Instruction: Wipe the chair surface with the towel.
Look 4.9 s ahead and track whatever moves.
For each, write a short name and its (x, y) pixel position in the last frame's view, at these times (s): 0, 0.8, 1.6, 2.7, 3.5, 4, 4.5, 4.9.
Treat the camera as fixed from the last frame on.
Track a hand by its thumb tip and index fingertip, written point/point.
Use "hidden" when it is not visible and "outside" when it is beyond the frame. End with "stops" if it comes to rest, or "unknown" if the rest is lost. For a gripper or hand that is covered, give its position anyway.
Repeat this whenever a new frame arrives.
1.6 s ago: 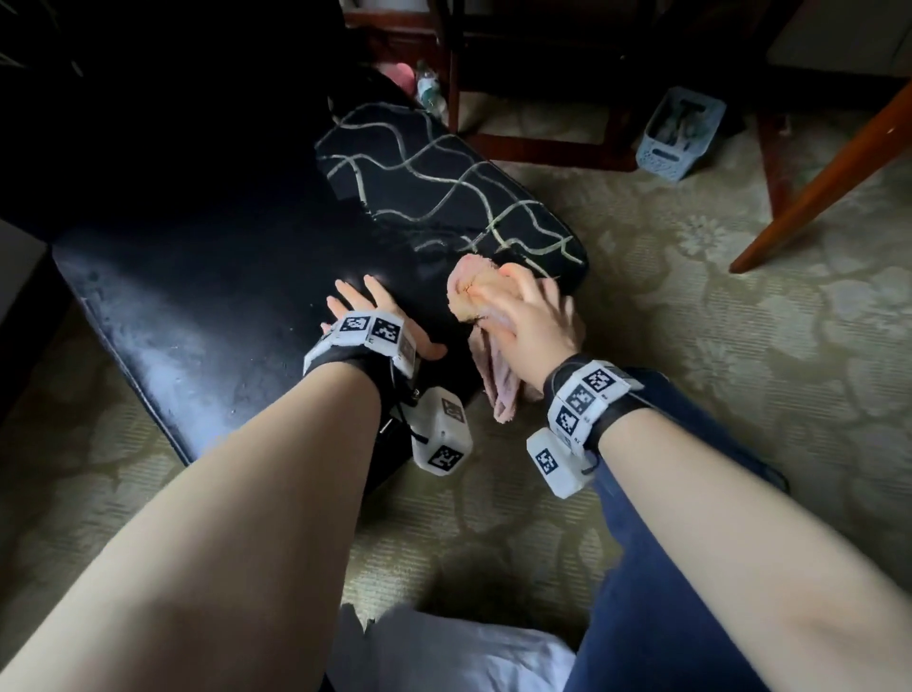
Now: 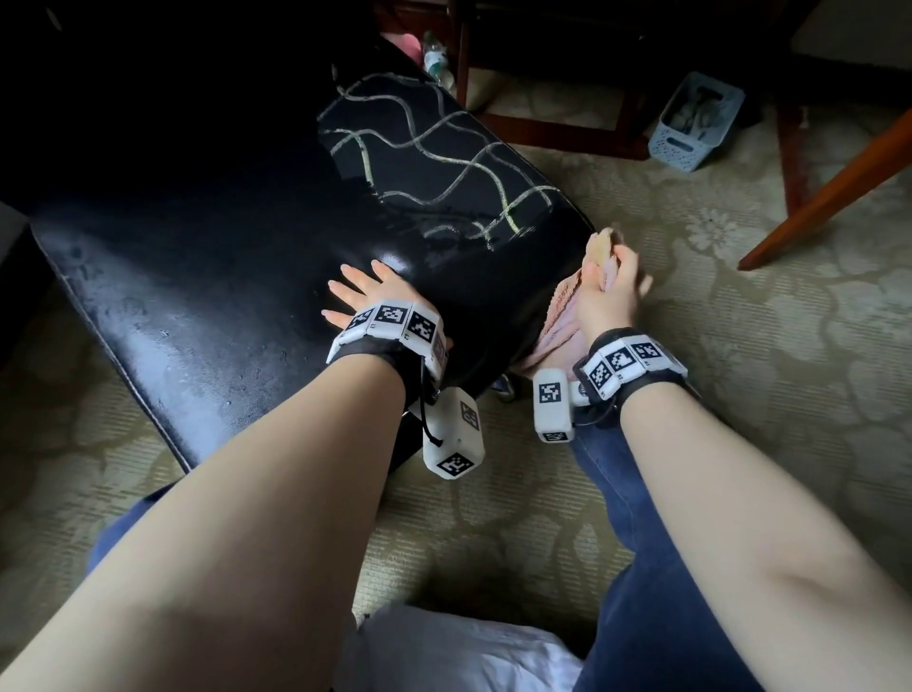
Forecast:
pink towel: (573, 307) (469, 278) (537, 225) (441, 275) (497, 193) (412, 253) (419, 214) (481, 176)
left hand: (438, 331)/(371, 261) (370, 293)/(348, 266) (381, 277)/(301, 245) (382, 278)/(302, 242) (387, 282)/(302, 243) (320, 238)/(300, 215) (306, 225)/(277, 195) (308, 225)/(277, 196)
right hand: (593, 274)/(608, 251) (455, 272)/(472, 224) (539, 193)/(543, 174) (427, 269)/(397, 251) (499, 163)/(523, 135) (392, 249)/(383, 217) (406, 188)/(385, 174) (477, 136)/(489, 131)

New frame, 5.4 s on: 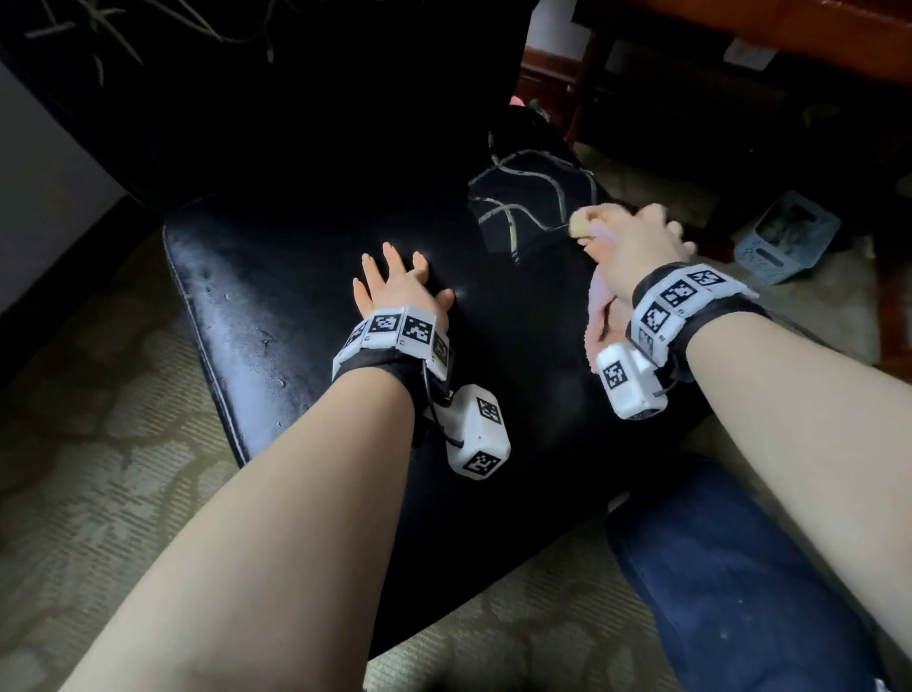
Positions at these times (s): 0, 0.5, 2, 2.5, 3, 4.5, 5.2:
pink towel: (603, 278) (513, 272) (569, 206) (550, 210) (475, 252) (498, 153) (587, 298)
left hand: (445, 290)/(420, 257) (441, 289)/(417, 254) (438, 257)/(392, 202) (437, 261)/(392, 205) (422, 262)/(386, 203) (418, 258)/(392, 207) (396, 262)/(369, 231)
right hand: (596, 242)/(606, 219) (504, 255)/(485, 225) (568, 174)/(577, 162) (537, 179)/(533, 167) (452, 238)/(443, 206) (496, 142)/(508, 104) (618, 280)/(621, 287)

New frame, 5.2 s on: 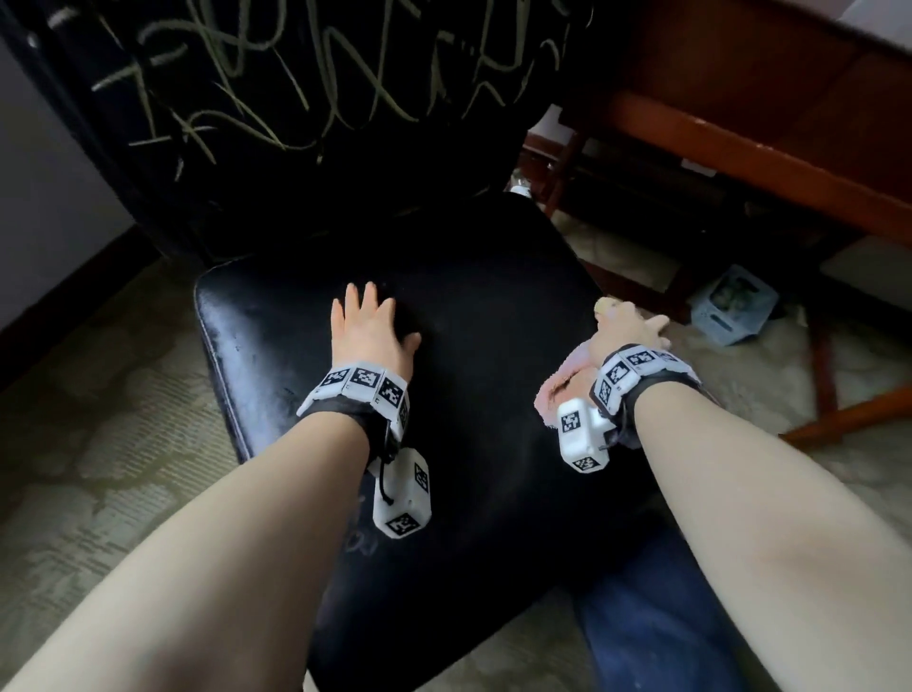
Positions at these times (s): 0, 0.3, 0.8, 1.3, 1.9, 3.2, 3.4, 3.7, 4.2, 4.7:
pink towel: (577, 365) (535, 418) (380, 312) (242, 310) (397, 519) (463, 233) (451, 69) outside hidden hidden
left hand: (415, 329)/(390, 299) (266, 370)/(233, 340) (193, 348)/(206, 357) (168, 340)/(207, 356) (241, 423)/(261, 440) (268, 143)/(278, 157) (237, 40)/(248, 73) outside unknown
right hand: (604, 352)/(605, 357) (557, 387)/(581, 363) (377, 289)/(398, 257) (211, 315)/(198, 288) (351, 587)/(310, 582) (483, 221)/(406, 214) (459, 85)/(381, 2) unknown

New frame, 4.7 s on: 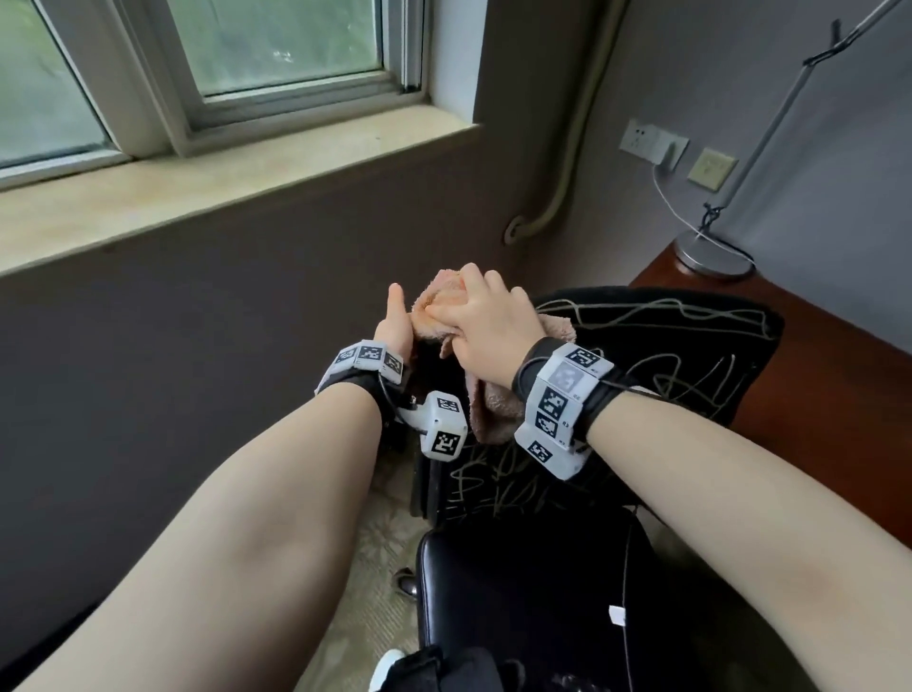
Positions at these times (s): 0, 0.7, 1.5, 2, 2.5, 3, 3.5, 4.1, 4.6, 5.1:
pink towel: (470, 342) (575, 335) (681, 336) (741, 354) (751, 367) (753, 431) (706, 352) (476, 354) (455, 371) (477, 435)
left hand: (396, 282)/(433, 321) (432, 312)/(435, 312) (606, 280)/(615, 279) (646, 305)/(650, 294) (641, 307)/(646, 277) (640, 317)/(647, 275) (582, 280)/(579, 256) (393, 314)/(430, 339) (400, 307)/(438, 340) (399, 316)/(437, 342)
right hand: (456, 330)/(429, 311) (569, 307)/(554, 284) (687, 293)/(680, 282) (769, 303)/(752, 291) (790, 335)/(782, 324) (777, 384)/(787, 395) (767, 311)/(750, 274) (487, 355)/(450, 323) (471, 379)/(449, 365) (462, 389)/(437, 352)

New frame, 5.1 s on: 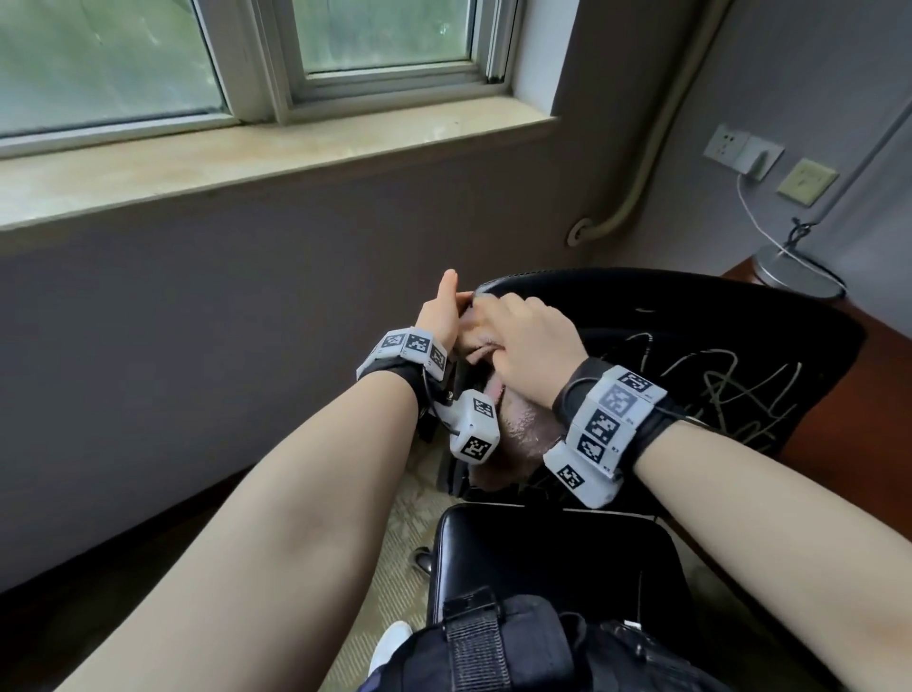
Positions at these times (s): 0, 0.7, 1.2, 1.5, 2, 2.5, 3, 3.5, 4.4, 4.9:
pink towel: (510, 392) (593, 384) (632, 367) (698, 369) (758, 390) (751, 391) (546, 409) (485, 404) (478, 361) (515, 457)
left hand: (452, 272)/(484, 302) (467, 284)/(466, 283) (573, 281)/(590, 246) (591, 274)/(592, 249) (588, 287)/(593, 251) (514, 327)/(500, 280) (470, 306)/(474, 316) (465, 301)/(477, 319) (466, 311)/(477, 330) (462, 311)/(473, 321)
right hand: (501, 345)/(482, 309) (599, 337)/(594, 325) (652, 316)/(643, 298) (721, 326)/(719, 314) (805, 340)/(814, 342) (823, 357)/(824, 367) (555, 372)/(554, 347) (485, 399)/(487, 393) (485, 364)/(489, 357) (508, 437)/(497, 435)

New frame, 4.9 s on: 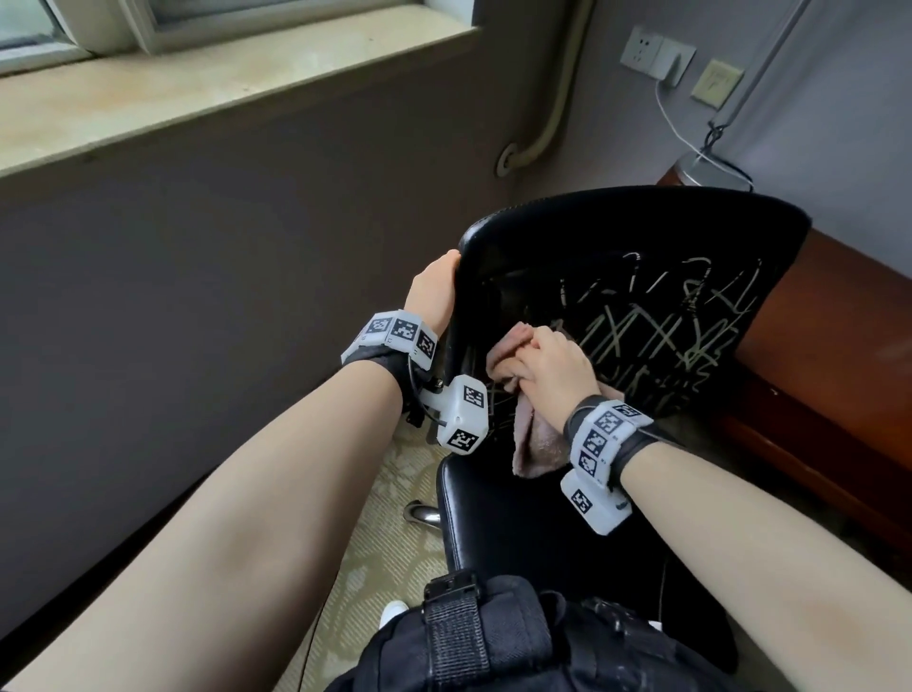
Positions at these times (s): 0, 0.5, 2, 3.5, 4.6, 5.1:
pink towel: (533, 399) (542, 303) (536, 380) (606, 355) (643, 346) (633, 289)
left hand: (452, 260)/(459, 269) (492, 267)/(465, 256) (490, 267)/(464, 253) (547, 277)/(573, 240) (578, 251)/(574, 245) (585, 255)/(585, 248)
right hand: (522, 382)/(510, 383) (552, 287)/(558, 255) (541, 368)/(530, 345) (611, 344)/(599, 321) (656, 330)/(654, 307) (643, 284)/(640, 251)

